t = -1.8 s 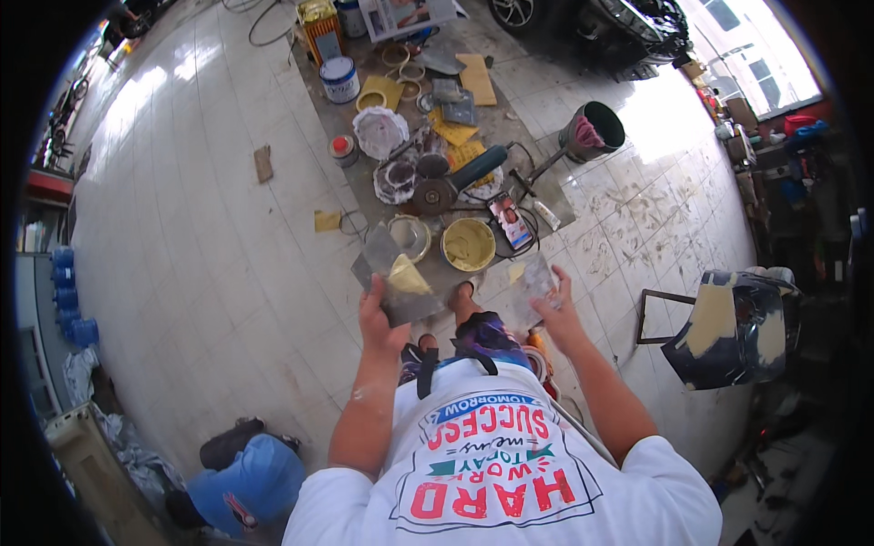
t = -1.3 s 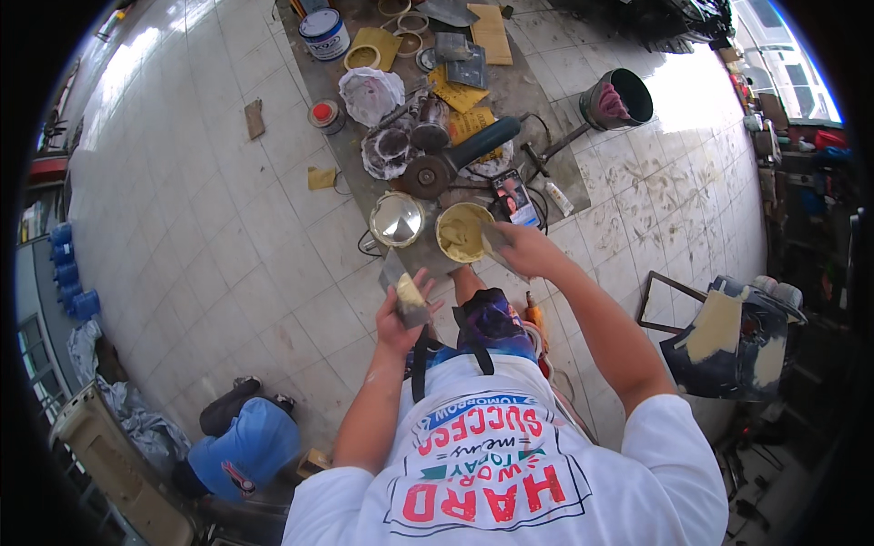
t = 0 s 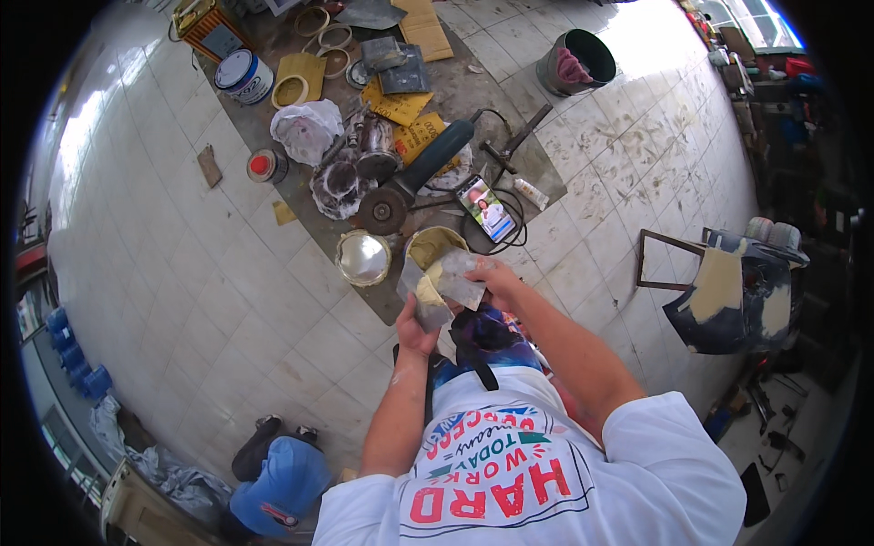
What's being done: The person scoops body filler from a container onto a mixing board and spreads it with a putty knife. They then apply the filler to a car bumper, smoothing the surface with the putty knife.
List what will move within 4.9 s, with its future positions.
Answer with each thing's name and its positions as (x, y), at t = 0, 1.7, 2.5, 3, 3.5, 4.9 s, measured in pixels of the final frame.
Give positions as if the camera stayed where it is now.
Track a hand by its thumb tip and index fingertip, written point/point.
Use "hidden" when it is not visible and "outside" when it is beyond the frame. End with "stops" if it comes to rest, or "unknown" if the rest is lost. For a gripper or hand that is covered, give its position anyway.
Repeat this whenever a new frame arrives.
grey metal mixing board with yellow filler: (425, 295) (386, 433) (475, 419) (395, 415) (472, 389) (442, 490)
wide flat metal putty knife: (460, 278) (551, 393) (583, 425) (615, 382) (580, 345) (537, 484)
left hand: (408, 292)/(430, 280) (359, 455)/(333, 412) (449, 449)/(413, 400) (361, 454)/(319, 396) (438, 428)/(401, 375) (433, 505)/(411, 485)
right hand: (464, 275)/(458, 261) (575, 410)/(566, 388) (593, 428)/(604, 429) (641, 381)/(626, 369) (611, 337)/(592, 329) (543, 479)/(508, 516)

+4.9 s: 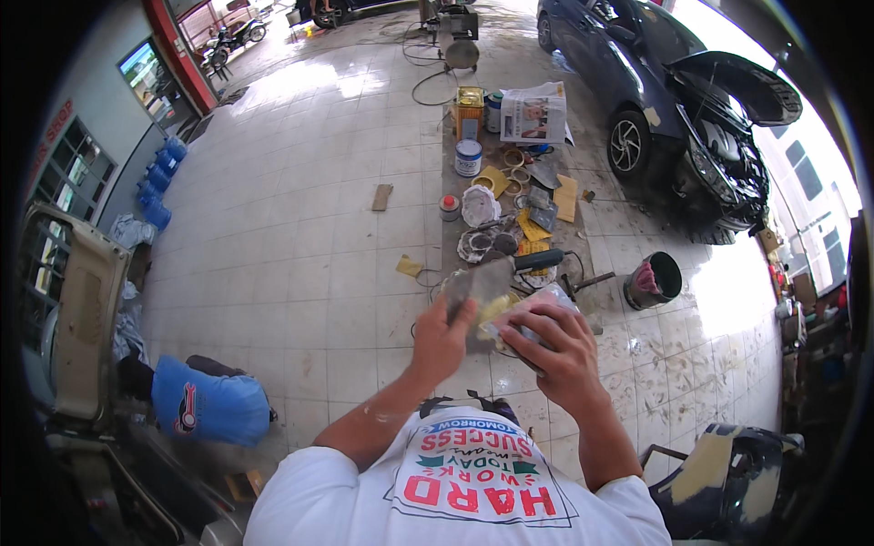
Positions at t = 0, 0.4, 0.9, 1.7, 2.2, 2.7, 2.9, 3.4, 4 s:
grey metal mixing board with yellow filler: (481, 295) (433, 267) (454, 320) (466, 313) (485, 331) (512, 369) (525, 347) (507, 331) (532, 311)
wide flat metal putty knife: (535, 314) (490, 338) (530, 331) (509, 362) (528, 381) (559, 379) (532, 387) (580, 357) (560, 357)
left hand: (469, 299)/(467, 284) (421, 269)/(424, 259) (443, 309)/(447, 298) (447, 295)/(450, 285) (471, 322)/(474, 310) (514, 348)/(519, 339) (513, 347)/(516, 339) (500, 304)/(506, 296) (524, 300)/(527, 287)
right hand: (529, 359)/(503, 339) (498, 379)/(470, 358) (540, 352)/(514, 332) (507, 377)/(500, 346) (520, 398)/(534, 362) (553, 408)/(548, 381) (518, 420)/(506, 398) (557, 380)/(555, 361) (534, 388)/(525, 368)

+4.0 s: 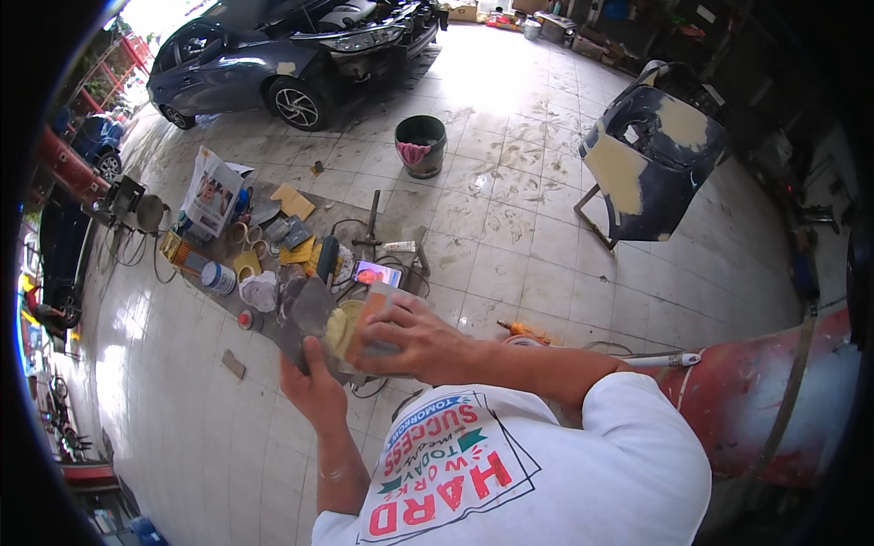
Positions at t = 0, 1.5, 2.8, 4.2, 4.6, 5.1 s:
grey metal mixing board with yellow filler: (318, 332) (289, 344) (315, 353) (321, 390) (331, 378) (337, 363)
wide flat metal putty knife: (373, 324) (369, 349) (369, 349) (282, 476) (398, 332) (404, 333)
left hand: (301, 338)/(296, 325) (291, 356)/(284, 345) (309, 366)/(304, 358) (287, 407)/(298, 393) (306, 388)/(307, 376) (325, 363)/(322, 356)
right hand: (396, 359)/(363, 367) (408, 367)/(367, 377) (402, 374)/(365, 381) (315, 460)/(276, 481) (414, 346)/(402, 328) (417, 345)/(379, 339)

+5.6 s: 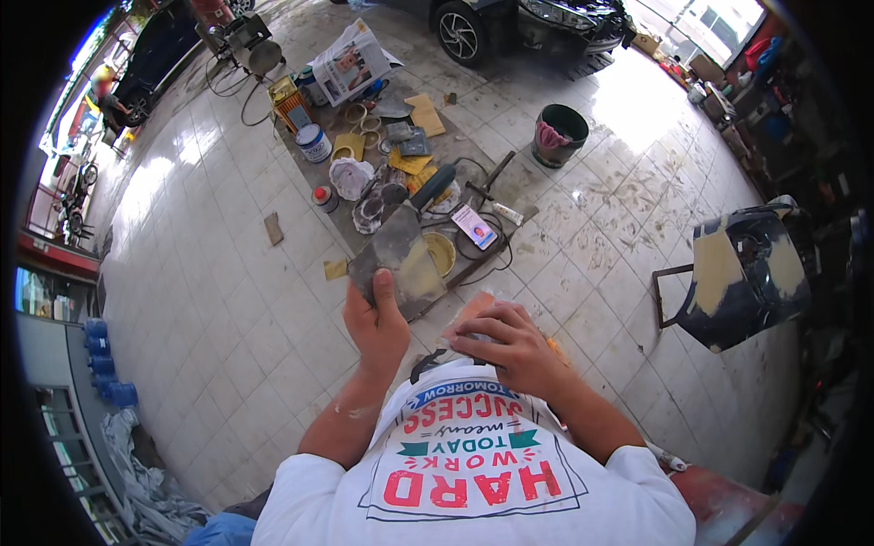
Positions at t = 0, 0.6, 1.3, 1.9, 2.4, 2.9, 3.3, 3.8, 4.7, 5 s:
grey metal mixing board with yellow filler: (399, 265) (460, 276) (449, 228) (379, 237) (393, 243) (384, 246) (385, 248) (448, 201) (632, 181) (633, 178)
wide flat metal putty knife: (472, 321) (547, 250) (498, 242) (392, 214) (408, 223) (399, 226) (401, 228) (467, 181) (644, 152) (647, 153)
smartphone: (474, 228) (474, 228) (474, 228) (475, 223) (475, 221) (468, 205) (461, 190) (480, 203) stops
small white hardener tube: (508, 213) (508, 213) (508, 213) (508, 213) (508, 213) (508, 213) (508, 213) (528, 195) (667, 158) (664, 162)
left hand: (390, 271)/(392, 259) (436, 268)/(461, 256) (420, 227)/(438, 216) (354, 233)/(375, 224) (368, 236)/(390, 229) (359, 237)/(380, 230) (361, 238)/(382, 231) (427, 190)/(443, 189) (622, 159)/(626, 164) (626, 160)/(631, 166)
right hand: (483, 353)/(454, 343) (551, 261)/(561, 228) (501, 253)/(501, 225) (487, 254)/(492, 234) (489, 254)/(494, 234) (464, 245)/(472, 219) (452, 225)/(462, 210) (523, 203)/(522, 198) (674, 171)/(667, 168) (673, 178)/(667, 172)

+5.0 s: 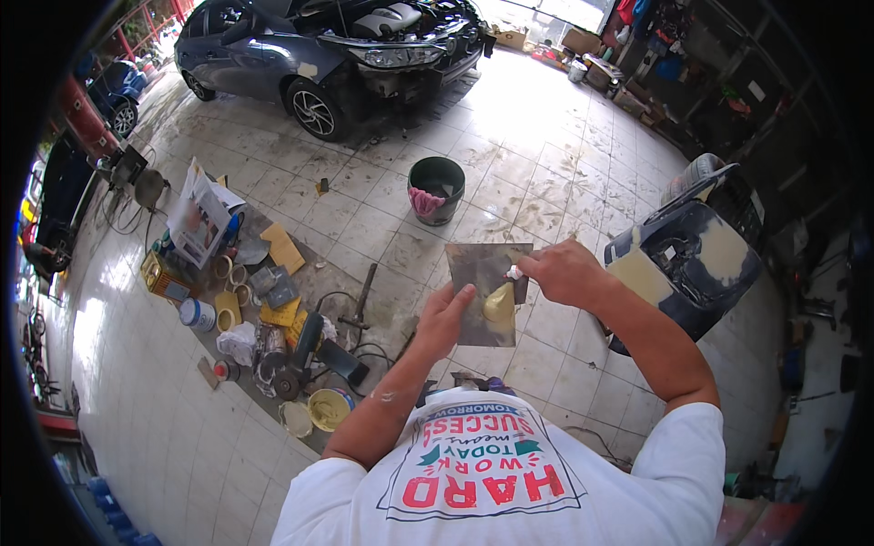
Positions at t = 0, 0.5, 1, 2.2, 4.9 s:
grey metal mixing board with yellow filler: (485, 303) (475, 306) (472, 311) (468, 324) (640, 292)
wide flat metal putty knife: (497, 259) (487, 262) (483, 266) (482, 279) (628, 329)
small white hardener tube: (519, 270) (505, 273) (502, 276) (504, 289) hidden
left hand: (469, 287)/(481, 283) (460, 289)/(475, 285) (457, 294)/(469, 289) (448, 307)/(461, 304) (638, 282)/(635, 284)
right hand: (540, 274)/(531, 270) (526, 281)/(520, 276) (522, 283)/(516, 281) (514, 294)/(512, 290) (612, 343)/(615, 315)

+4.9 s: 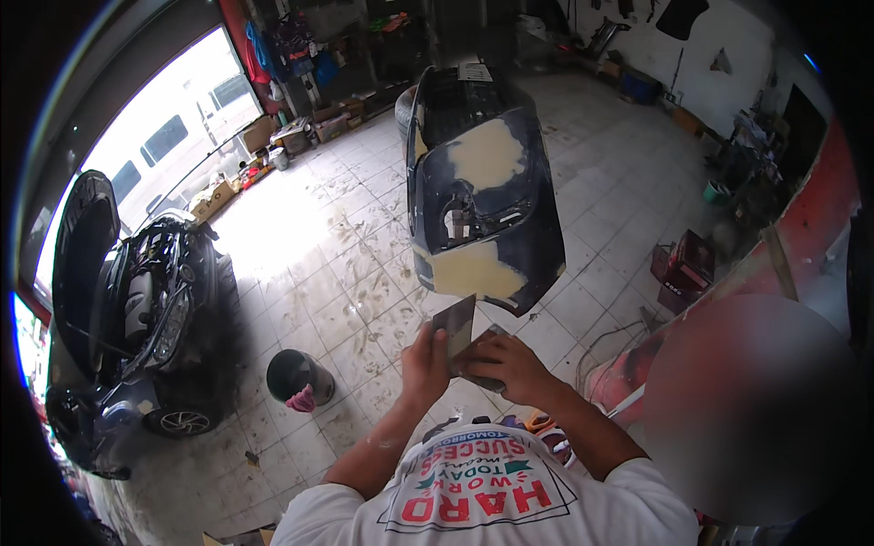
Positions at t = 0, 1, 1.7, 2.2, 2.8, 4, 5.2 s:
grey metal mixing board with yellow filler: (453, 328) (426, 342) (398, 334) (431, 370) (450, 359) (414, 339) (414, 369)
wide flat metal putty knife: (483, 358) (476, 376) (459, 387) (492, 360) (485, 353) (469, 354) (471, 373)
left hand: (439, 330)/(443, 325) (414, 338)/(413, 335) (377, 336)/(385, 334) (406, 364)/(414, 356) (438, 361)/(438, 353) (401, 342)/(403, 337) (388, 370)/(397, 361)
right hand: (488, 380)/(460, 370) (486, 397)/(453, 385) (474, 409)/(444, 394) (497, 374)/(479, 348) (500, 377)/(469, 360) (489, 381)/(451, 364) (479, 390)/(464, 356)

